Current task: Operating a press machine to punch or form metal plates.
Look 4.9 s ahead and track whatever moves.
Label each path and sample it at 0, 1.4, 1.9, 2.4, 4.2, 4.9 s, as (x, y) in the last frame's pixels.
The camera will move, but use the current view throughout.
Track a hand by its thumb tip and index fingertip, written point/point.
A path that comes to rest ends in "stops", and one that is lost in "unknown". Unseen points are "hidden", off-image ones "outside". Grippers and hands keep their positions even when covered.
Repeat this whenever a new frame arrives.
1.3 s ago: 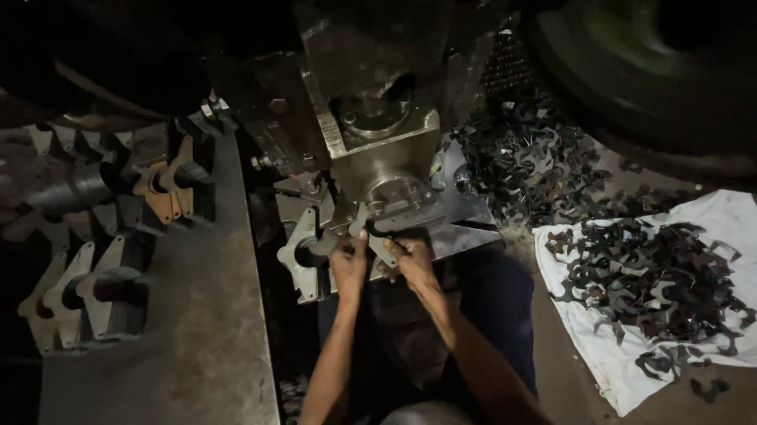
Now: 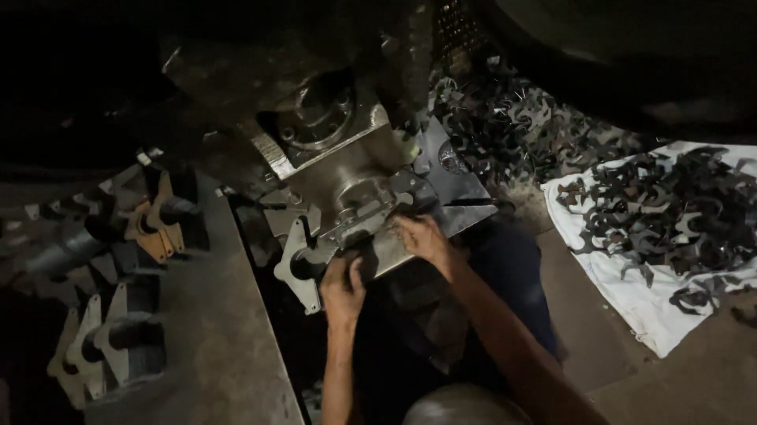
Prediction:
grey notched metal plate: (369, 223) (492, 118) hidden hidden hidden hidden
grey notched metal plate: (289, 266) (354, 241) (359, 236) (366, 242) (448, 137) hidden
grey notched metal plate: hidden (286, 276) (286, 276) (286, 276) (327, 264) (358, 240)
left hand: (355, 263)/(354, 257) (354, 242)/(354, 256) (357, 244)/(360, 256) (364, 265)/(351, 253) (338, 269)/(340, 285) (348, 253)/(352, 266)
right hand: (398, 229)/(390, 221) (457, 180)/(445, 176) (379, 241)/(376, 246) (387, 230)/(375, 246) (460, 182)/(436, 182) (375, 244)/(373, 259)

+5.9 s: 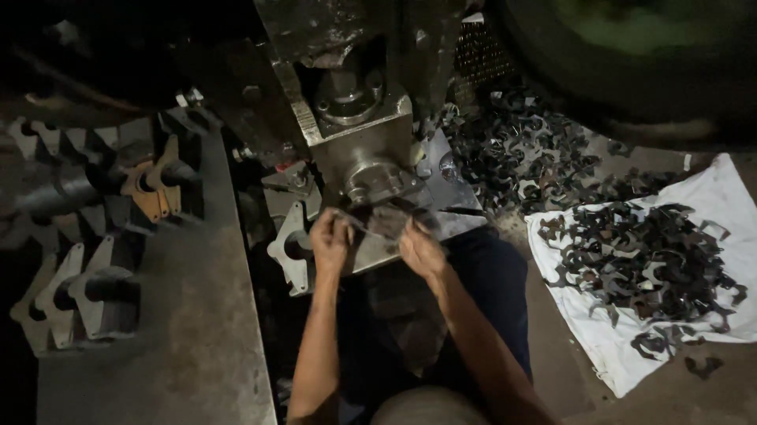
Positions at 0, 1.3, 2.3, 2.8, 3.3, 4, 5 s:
grey notched metal plate: (369, 229) (394, 208) hidden hidden hidden hidden hidden
grey notched metal plate: (284, 248) (323, 252) (357, 231) (374, 219) (369, 221) (374, 212) hidden
grey notched metal plate: hidden (301, 241) (301, 241) (301, 241) (301, 241) (301, 241) (345, 236)
left hand: (347, 220)/(347, 218) (314, 253)/(307, 262) (360, 268)/(356, 268) (354, 222)/(351, 216) (361, 254)/(360, 250) (260, 254)/(269, 267) (348, 238)/(349, 249)
right hand: (406, 221)/(389, 216) (414, 212)/(407, 196) (376, 235)/(373, 247) (404, 211)/(387, 209) (399, 233)/(390, 218) (397, 213)/(398, 190) (374, 244)/(369, 258)

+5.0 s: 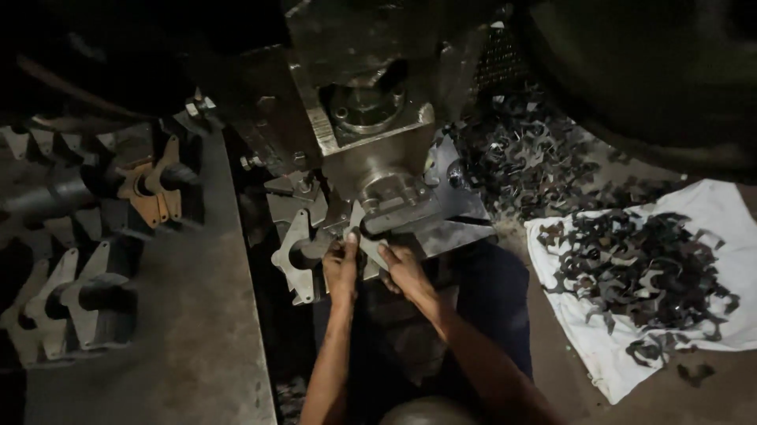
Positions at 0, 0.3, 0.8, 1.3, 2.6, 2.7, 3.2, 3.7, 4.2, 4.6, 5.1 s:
grey notched metal plate: (361, 235) (358, 220) (378, 231) (391, 226) (441, 173) hidden hidden hidden hidden hidden hidden
grey notched metal plate: (287, 256) (287, 256) (287, 256) (287, 256) (344, 249) (345, 239) (356, 224) (369, 226) (374, 223) (369, 230) (384, 206)
left hand: (354, 237)/(354, 248) (362, 251)/(354, 251) (367, 250)/(351, 234) (363, 232)/(366, 231) (339, 248)/(338, 258) (345, 239)/(348, 248) (351, 231)/(348, 241) (365, 243)/(351, 222) (359, 241)/(359, 235) (296, 267)/(287, 261) (258, 257)/(250, 264)
right hand: (380, 243)/(374, 258) (382, 234)/(376, 247) (405, 231)/(388, 252) (399, 247)/(392, 247) (452, 193)/(440, 189) (450, 201)/(466, 185) (374, 232)/(369, 244) (389, 225)/(375, 240) (382, 246)/(376, 246) (385, 241)/(385, 227) (394, 225)/(408, 195)

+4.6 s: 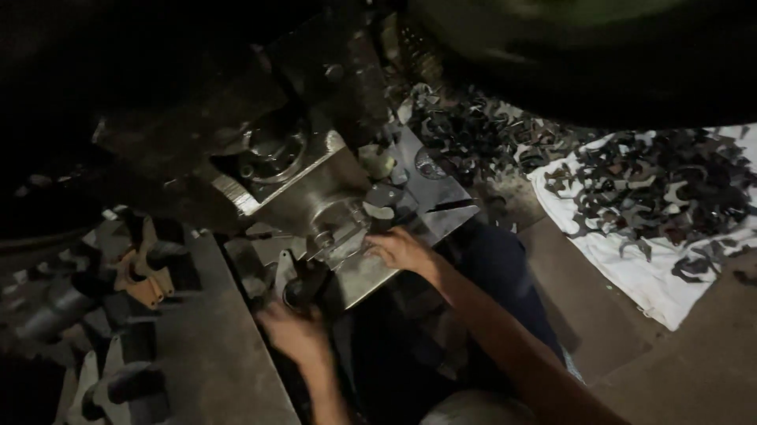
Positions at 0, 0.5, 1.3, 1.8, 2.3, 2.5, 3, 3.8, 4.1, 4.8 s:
grey notched metal plate: (350, 242) (354, 216) hidden hidden hidden hidden hidden hidden hidden hidden
grey notched metal plate: (284, 277) (284, 277) (334, 246) (328, 243) (343, 248) (345, 230) (344, 238) (351, 230) (392, 185) hidden
grey notched metal plate: hidden hidden (263, 285) (263, 285) (263, 285) (263, 285) (263, 285) (263, 285) (263, 285) (265, 270)
left hand: (293, 298)/(283, 294) (262, 297)/(257, 306) (328, 238)/(335, 258) (341, 265)/(339, 271) (347, 257)/(327, 247) (341, 242)/(329, 229) (358, 271)/(355, 266) (272, 300)/(267, 303) (267, 296)/(258, 306) (255, 294)/(254, 297)
right hand: (370, 247)/(365, 234) (371, 230)/(374, 198) (359, 249)/(363, 262) (355, 241)/(355, 255) (374, 230)/(362, 248) (375, 223)/(364, 224) (382, 242)/(370, 234) (378, 223)/(367, 203) (398, 204)/(395, 197) (357, 293)/(357, 295)

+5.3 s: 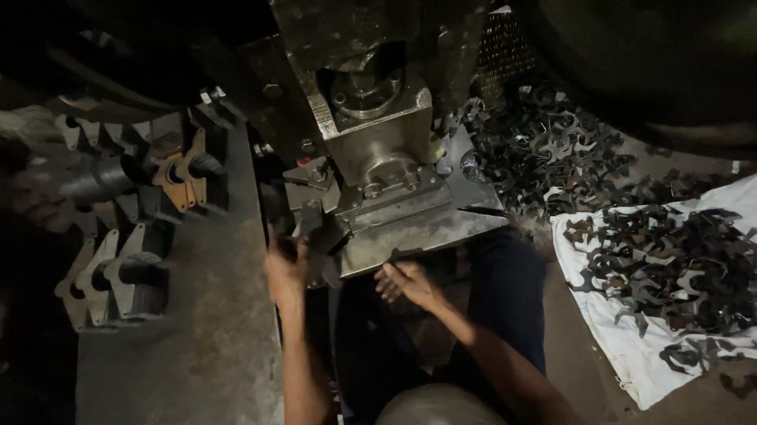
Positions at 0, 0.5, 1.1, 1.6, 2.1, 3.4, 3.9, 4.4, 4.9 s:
grey notched metal plate: (310, 238) (369, 212) (367, 213) (385, 217) (402, 211) (430, 190) hidden hidden hidden
grey notched metal plate: hidden (309, 245) (309, 245) (309, 245) (309, 245) (364, 251) (376, 235) (379, 216) (380, 217)
left hand: (306, 243)/(291, 243) (374, 228)/(372, 231) (378, 238)/(373, 234) (371, 217)/(371, 217) (387, 250)/(388, 242) (362, 255)/(359, 264) (373, 241)/(379, 247) (373, 243)/(372, 243) (381, 245)/(379, 247)
right hand: (388, 267)/(379, 278) (398, 226)/(396, 243) (398, 219)/(393, 237) (430, 220)/(419, 215) (424, 234)/(417, 214) (451, 203)/(446, 190) (406, 254)/(399, 267) (396, 224)/(395, 240) (395, 223)/(393, 238)

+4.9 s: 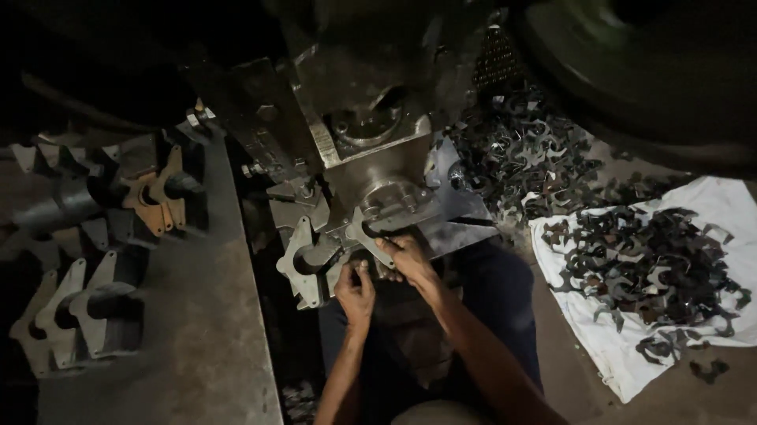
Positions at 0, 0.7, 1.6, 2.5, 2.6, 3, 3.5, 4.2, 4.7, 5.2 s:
grey notched metal plate: (292, 262) (292, 262) (292, 262) (292, 262) (292, 262) (324, 268) (347, 233) (352, 240) (363, 255) (382, 233)
grey notched metal plate: hidden hidden hidden hidden hidden (279, 264) (279, 264) (279, 264) (279, 264) (296, 261)
left hand: (363, 265)/(361, 266) (347, 236)/(346, 233) (280, 272)/(275, 288) (265, 275)/(270, 285) (262, 271)/(266, 282) (313, 265)/(308, 269) (356, 258)/(353, 259) (351, 261)/(339, 251) (344, 233)/(342, 231) (289, 276)/(261, 276)
right hand: (377, 242)/(375, 257) (410, 233)/(390, 227) (394, 248)/(394, 221) (403, 259)/(394, 257) (375, 286)/(370, 285) (370, 288)/(357, 300) (370, 242)/(369, 256) (378, 235)/(363, 246) (397, 244)/(382, 237) (402, 250)/(388, 228)

